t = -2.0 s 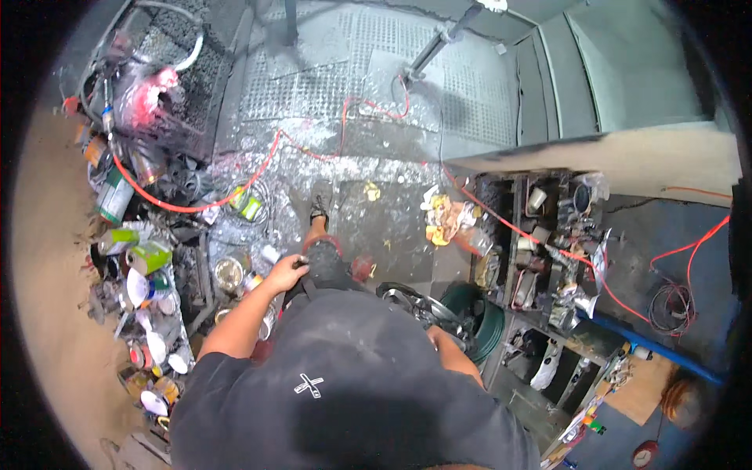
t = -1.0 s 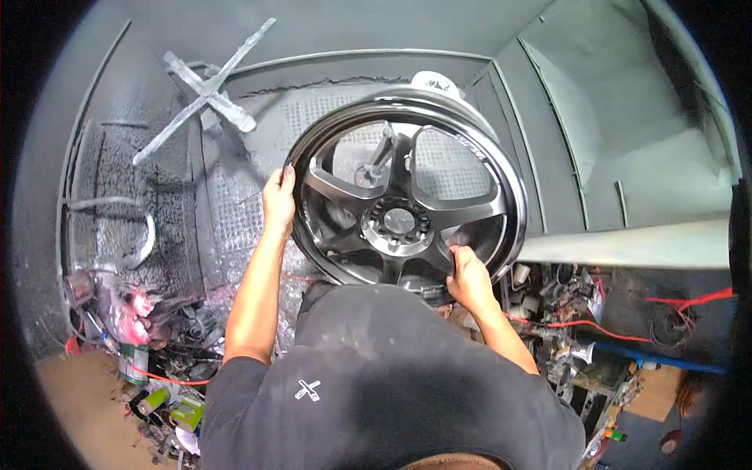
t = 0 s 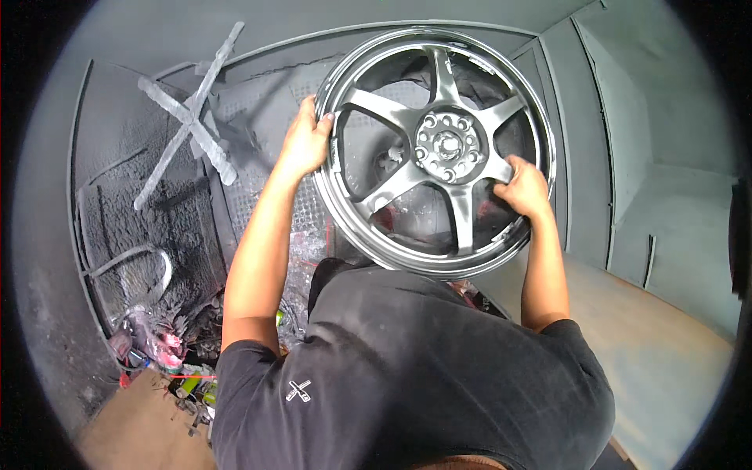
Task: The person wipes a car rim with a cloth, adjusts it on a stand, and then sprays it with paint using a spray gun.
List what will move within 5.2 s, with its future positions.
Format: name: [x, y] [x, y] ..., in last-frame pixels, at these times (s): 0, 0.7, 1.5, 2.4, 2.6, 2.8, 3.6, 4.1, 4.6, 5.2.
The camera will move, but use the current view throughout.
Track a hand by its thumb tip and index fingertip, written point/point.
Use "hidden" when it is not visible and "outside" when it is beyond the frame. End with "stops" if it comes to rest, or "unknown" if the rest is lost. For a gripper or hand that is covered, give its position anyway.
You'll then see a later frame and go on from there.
beige wiping cloth: hidden hidden [586, 303] [589, 297] [604, 315] [588, 363] [367, 380] [360, 296] [374, 223] [382, 231]
left hand: [329, 116]/[314, 98] [303, 303]/[305, 307] [329, 324]/[327, 319] [340, 357]/[332, 348] [359, 351]/[354, 342] [373, 349]/[371, 338] [365, 381]/[375, 365] [350, 276]/[356, 263] [362, 221]/[360, 209] [368, 234]/[362, 227]
right hand: [500, 186]/[506, 165] [352, 317]/[350, 303] [527, 346]/[532, 342] [590, 286]/[584, 281] [599, 303]/[600, 301] [570, 351]/[572, 353] [372, 363]/[372, 351] [437, 320]/[437, 313] [450, 239]/[461, 232] [545, 210]/[551, 202]

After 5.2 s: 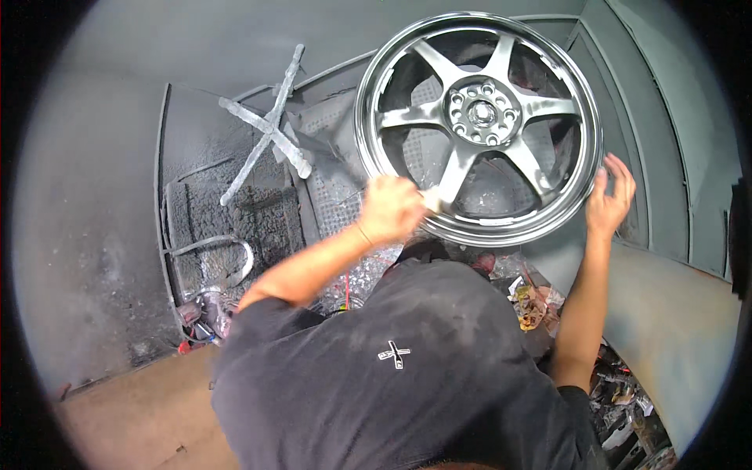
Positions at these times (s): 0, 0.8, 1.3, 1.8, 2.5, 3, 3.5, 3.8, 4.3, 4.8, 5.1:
beige wiping cloth: [429, 200] [386, 166] [390, 154] [430, 199] [378, 98] [523, 28] [519, 254] [534, 244] [483, 80] [497, 112] [498, 119]
left hand: [420, 208]/[415, 201] [387, 172]/[381, 168] [387, 172]/[385, 163] [424, 212]/[423, 199] [373, 107]/[370, 95] [516, 33]/[511, 28] [509, 252]/[512, 247] [522, 252]/[535, 225] [408, 126]/[402, 112] [466, 219]/[451, 176] [473, 243]/[483, 227]
right hand: [598, 172]/[603, 162] [596, 236]/[587, 222] [584, 213]/[575, 199] [588, 241]/[579, 226] [595, 230]/[587, 218] [577, 323]/[572, 311] [553, 293]/[560, 282] [531, 241]/[561, 206] [510, 90]/[505, 84] [525, 128]/[521, 123] [522, 134]/[523, 128]

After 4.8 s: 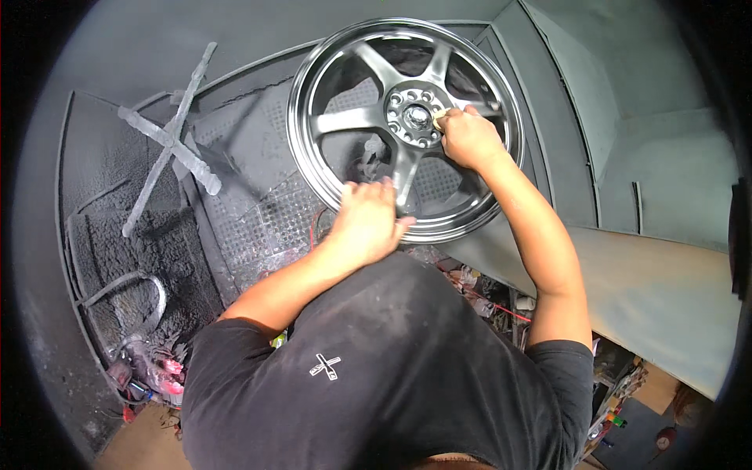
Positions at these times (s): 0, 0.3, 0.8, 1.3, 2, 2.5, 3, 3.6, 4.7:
beige wiping cloth: [441, 117] [441, 123] [436, 128] [430, 141] [386, 142] [409, 172] [464, 224] [385, 234] [385, 233]
left hand: [408, 220]/[388, 180] [421, 242]/[428, 226] [406, 249]/[418, 233] [391, 246]/[400, 224] [362, 232]/[363, 207] [350, 225]/[355, 200] [364, 237]/[365, 213] [366, 241]/[361, 218] [374, 244]/[363, 218]
right hand: [455, 130]/[449, 125] [453, 136]/[451, 130] [439, 144]/[442, 136] [437, 147]/[428, 133] [399, 148]/[399, 140] [409, 148]/[421, 156] [446, 194]/[447, 188] [371, 204]/[383, 205] [370, 201]/[372, 199]

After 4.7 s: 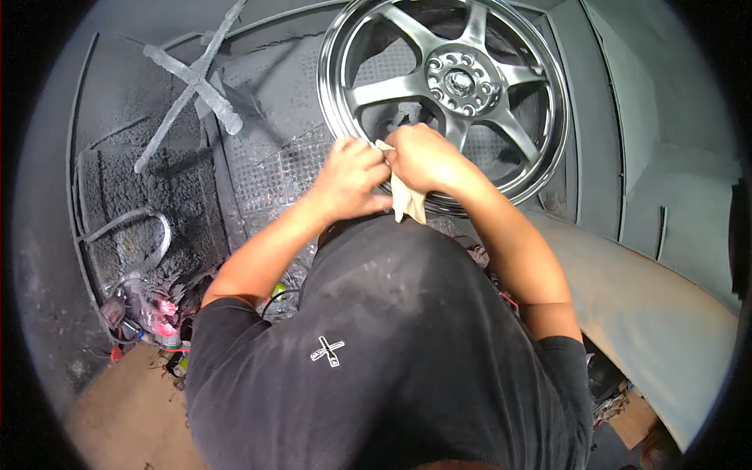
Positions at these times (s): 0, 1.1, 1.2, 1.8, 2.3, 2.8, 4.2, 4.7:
six-spoke metallic car rim: [459, 82] [463, 81] [458, 80] [459, 79] [455, 78] [459, 78] [449, 66] [449, 66]
beige wiping cloth: [405, 195] [411, 203] [406, 195] [431, 143] [435, 164] [421, 172] [442, 289] [494, 329]
left hand: [392, 205]/[384, 175] [386, 197]/[379, 166] [400, 206]/[397, 181] [344, 159]/[351, 120] [406, 209]/[403, 180] [347, 164]/[351, 126] [454, 313]/[457, 309] [345, 347]/[344, 339]
right hand: [395, 158]/[397, 157] [406, 157]/[405, 144] [401, 147]/[401, 135] [436, 119]/[439, 110] [448, 133]/[452, 133] [436, 157]/[438, 150] [460, 288]/[459, 286] [513, 339]/[508, 335]

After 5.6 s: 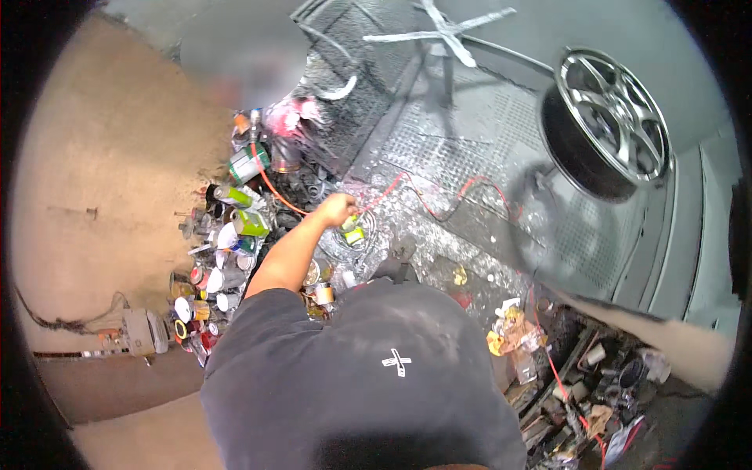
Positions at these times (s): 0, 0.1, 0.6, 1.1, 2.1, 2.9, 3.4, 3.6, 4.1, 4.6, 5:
spray gun with open metal cup: hidden hidden [260, 85] [400, 101] [503, 409] [579, 394] [632, 403] [635, 382] [629, 377] [629, 377] hidden
spray gun with white paper under its lid: hidden hidden hidden hidden hidden [630, 416] [630, 416] [630, 416] [630, 408] [629, 407] [647, 418]
orange air hose: [364, 211] [364, 211] [308, 211] [336, 219] [495, 261] [534, 258] [541, 282] [544, 298] [525, 320] [516, 301] [516, 297]
left hand: [353, 210]/[351, 207] [322, 185]/[319, 186] [261, 126]/[259, 134] [342, 152]/[337, 154] [482, 346]/[485, 338] [557, 340]/[555, 332] [521, 323]/[518, 315] [499, 349]/[498, 336] [472, 357]/[468, 346] [498, 358]/[498, 346] [551, 378]/[558, 367]
right hand: [465, 351]/[464, 353] [478, 345]/[475, 347] [515, 307]/[519, 305] [416, 224]/[434, 215] [515, 386]/[516, 386] [584, 371]/[580, 373] [628, 391]/[627, 391] [632, 370]/[627, 373] [628, 390]/[625, 399] [621, 396]/[623, 395] [641, 398]/[647, 397]

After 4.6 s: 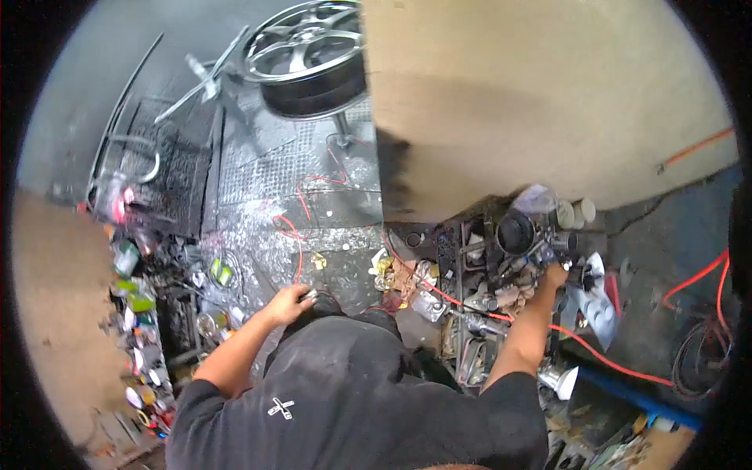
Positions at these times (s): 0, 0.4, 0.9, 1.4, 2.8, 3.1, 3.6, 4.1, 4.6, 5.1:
six-spoke metallic car rim: [315, 35] [315, 35] [315, 35] [315, 35] [315, 35] [315, 35] [315, 35] [276, 21] [321, 61] [291, 36]
spray gun with white paper under its lid: [571, 270] [574, 263] [310, 199] [161, 169] [219, 119] [246, 67] [239, 53] [248, 15] [302, 10] [276, 66]
orange air hose: [296, 244] [283, 244] [248, 284] [200, 274] [250, 208] [258, 178] [256, 113] hidden hidden hidden
left hand: [312, 301]/[311, 292] [356, 291]/[365, 277] [283, 300]/[291, 299] [217, 273]/[232, 272] [227, 258]/[249, 258] [243, 212]/[250, 218] [250, 96]/[245, 82] [262, 51]/[257, 40] [376, 32]/[373, 17] [269, 58]/[279, 58]
right hand: [553, 266]/[556, 264] [546, 249]/[558, 243] [312, 175]/[329, 167] [190, 163]/[196, 152] [236, 138]/[249, 135] [261, 89]/[269, 85] [250, 76]/[260, 71] [252, 38]/[261, 36] [292, 22]/[313, 21] [267, 77]/[276, 82]

